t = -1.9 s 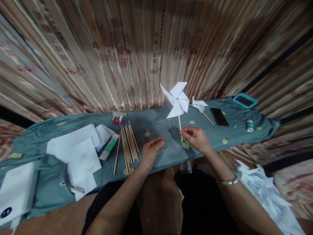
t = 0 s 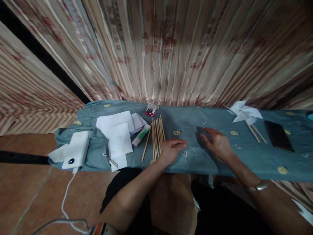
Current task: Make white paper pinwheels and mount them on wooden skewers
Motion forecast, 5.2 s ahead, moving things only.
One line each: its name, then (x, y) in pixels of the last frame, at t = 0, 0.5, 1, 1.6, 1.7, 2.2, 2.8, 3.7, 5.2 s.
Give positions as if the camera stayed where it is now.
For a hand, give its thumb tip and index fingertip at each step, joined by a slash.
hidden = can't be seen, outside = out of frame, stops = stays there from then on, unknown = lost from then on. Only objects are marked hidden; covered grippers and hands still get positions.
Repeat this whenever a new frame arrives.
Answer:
square white paper sheet: (120, 138) (120, 138) (120, 138) (118, 138) (118, 136) (115, 136) (190, 139) (195, 146) (188, 142)
left hand: (188, 145)/(188, 143) (169, 134)/(169, 133) (131, 154)/(130, 138) (123, 150)/(126, 144) (119, 147)/(122, 142) (109, 134)/(109, 138) (189, 150)/(193, 149) (188, 157)/(189, 154) (187, 160)/(190, 150)
right hand: (202, 135)/(202, 129) (180, 138)/(184, 130) (180, 138)/(183, 130) (180, 138)/(183, 130) (180, 138)/(183, 130) (180, 138)/(183, 130) (199, 146)/(206, 132) (206, 154)/(204, 154) (191, 139)/(189, 138)

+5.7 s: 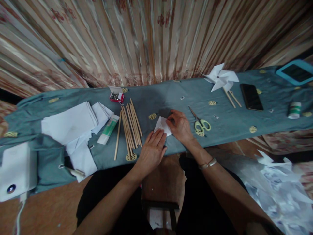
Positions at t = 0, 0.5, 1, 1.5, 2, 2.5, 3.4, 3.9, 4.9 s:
square white paper sheet: (163, 126) (168, 127) (167, 129) (167, 130) (177, 123) (169, 128) (173, 139) (169, 139) (167, 138)
left hand: (165, 147)/(167, 135) (166, 150)/(167, 136) (153, 162)/(155, 149) (153, 162)/(156, 150) (170, 147)/(182, 135) (170, 141)/(172, 142) (167, 146)/(168, 143) (160, 143)/(161, 134) (164, 145)/(166, 136)
right hand: (168, 120)/(166, 120) (180, 126)/(185, 114) (190, 123)/(187, 115) (184, 127)/(184, 128) (182, 143)/(178, 139) (187, 153)/(176, 141) (188, 143)/(184, 142) (178, 135)/(179, 138) (174, 131)/(176, 135)

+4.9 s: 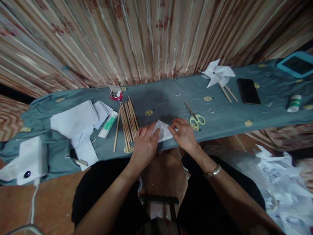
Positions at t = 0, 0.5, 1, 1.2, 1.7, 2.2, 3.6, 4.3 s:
square white paper sheet: (162, 132) (159, 132) (163, 131) (163, 133) (161, 133) (162, 138) (166, 118) (157, 109)
scissors with light green handles: (195, 117) (195, 117) (195, 117) (195, 117) (195, 117) (195, 117) (194, 116) (173, 138)
left hand: (158, 138)/(160, 130) (165, 150)/(168, 138) (159, 152)/(164, 141) (145, 158)/(149, 146) (142, 161)/(147, 147) (143, 147)/(140, 130) (156, 123)/(155, 115) (145, 111)/(141, 102)
right hand: (169, 126)/(171, 130) (169, 126)/(171, 129) (176, 133)/(177, 124) (184, 131)/(179, 125) (172, 133)/(171, 129) (176, 135)/(177, 135) (193, 120)/(194, 117) (177, 145)/(172, 137)

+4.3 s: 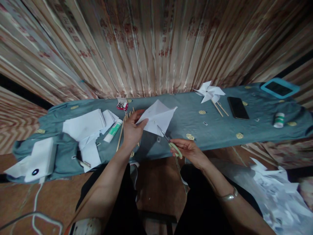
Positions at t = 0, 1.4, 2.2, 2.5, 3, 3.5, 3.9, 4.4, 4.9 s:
square white paper sheet: (157, 118) (156, 114) (158, 116) (161, 118) (163, 119) (164, 120) (165, 121) (165, 120) (166, 137)
scissors with light green handles: (170, 143) (175, 145) (174, 144) (175, 144) (176, 144) (177, 144) (177, 144) (177, 144) (201, 130)
left hand: (148, 119)/(144, 112) (148, 118)/(143, 111) (150, 120)/(145, 113) (152, 122)/(149, 114) (153, 123)/(150, 116) (155, 125)/(151, 117) (157, 126)/(152, 118) (156, 125)/(152, 117) (156, 135)/(156, 124)
right hand: (173, 150)/(169, 143) (176, 153)/(168, 145) (174, 151)/(168, 145) (175, 152)/(169, 145) (175, 151)/(170, 146) (175, 151)/(173, 151) (174, 151)/(175, 152) (174, 152)/(172, 151) (190, 139)/(195, 123)

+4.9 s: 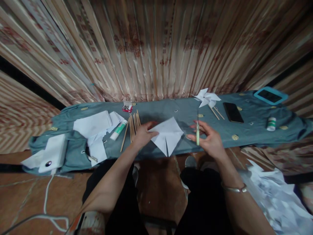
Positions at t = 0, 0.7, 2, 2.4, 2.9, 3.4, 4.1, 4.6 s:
square white paper sheet: (167, 135) (167, 118) (142, 111) (146, 113) (148, 113) (153, 117) (155, 118) (158, 120)
scissors with light green handles: (198, 128) (191, 118) (153, 143) (155, 143) (157, 143) (161, 143) (162, 143) (164, 142)
left hand: (158, 133)/(158, 124) (172, 139)/(164, 128) (146, 119)/(141, 112) (149, 121)/(144, 114) (149, 122)/(145, 114) (155, 126)/(150, 119) (156, 127)/(152, 122) (158, 130)/(155, 124)
right hand: (188, 136)/(193, 122) (176, 124)/(180, 118) (147, 148)/(146, 147) (150, 148)/(150, 147) (151, 149)/(153, 148) (155, 148)/(156, 146) (156, 147)/(158, 146) (156, 147)/(159, 145)

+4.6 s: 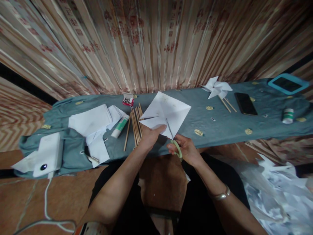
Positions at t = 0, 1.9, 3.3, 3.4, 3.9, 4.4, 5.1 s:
scissors with light green handles: (174, 140) (207, 124) (193, 132) (189, 137) (180, 147) stops
right hand: (166, 146)/(168, 142) (197, 126)/(194, 124) (184, 133)/(182, 132) (183, 138)/(178, 137) (176, 152)/(171, 153) stops

